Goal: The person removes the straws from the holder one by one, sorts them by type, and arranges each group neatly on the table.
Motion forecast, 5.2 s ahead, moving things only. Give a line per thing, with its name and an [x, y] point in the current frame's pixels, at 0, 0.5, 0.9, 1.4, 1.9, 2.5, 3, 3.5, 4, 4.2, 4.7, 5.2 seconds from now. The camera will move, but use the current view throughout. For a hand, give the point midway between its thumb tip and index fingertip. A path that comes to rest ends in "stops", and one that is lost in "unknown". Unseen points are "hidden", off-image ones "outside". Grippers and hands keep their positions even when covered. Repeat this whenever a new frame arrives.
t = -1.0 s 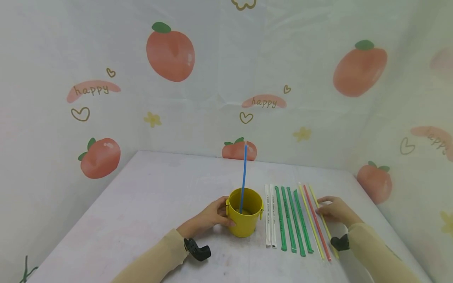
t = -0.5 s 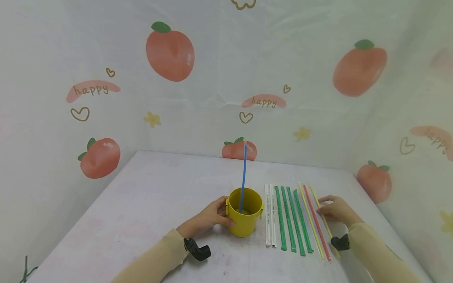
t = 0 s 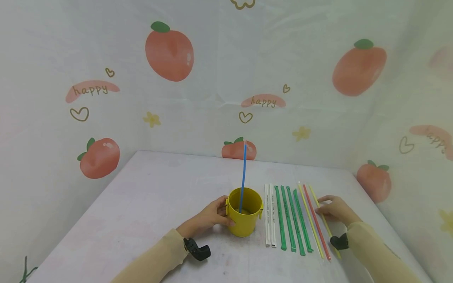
blue plastic straw: [243, 178] [243, 178] [243, 178] [243, 178] [243, 178] [244, 179] [244, 179] [250, 173] [272, 146] [285, 140] [313, 156] [329, 182]
right hand: [318, 210] [318, 210] [318, 209] [310, 186] [268, 165] [243, 172] [240, 175] [247, 164] [272, 134] [287, 127] [318, 139] [330, 164]

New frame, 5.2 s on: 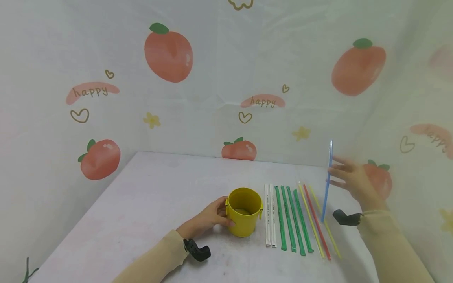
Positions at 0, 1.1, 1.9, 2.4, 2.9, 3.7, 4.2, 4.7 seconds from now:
blue plastic straw: [328, 182] [334, 217] [333, 222] [333, 222] [333, 221] [333, 222] [328, 221] [328, 221]
right hand: [329, 164] [328, 202] [325, 208] stops

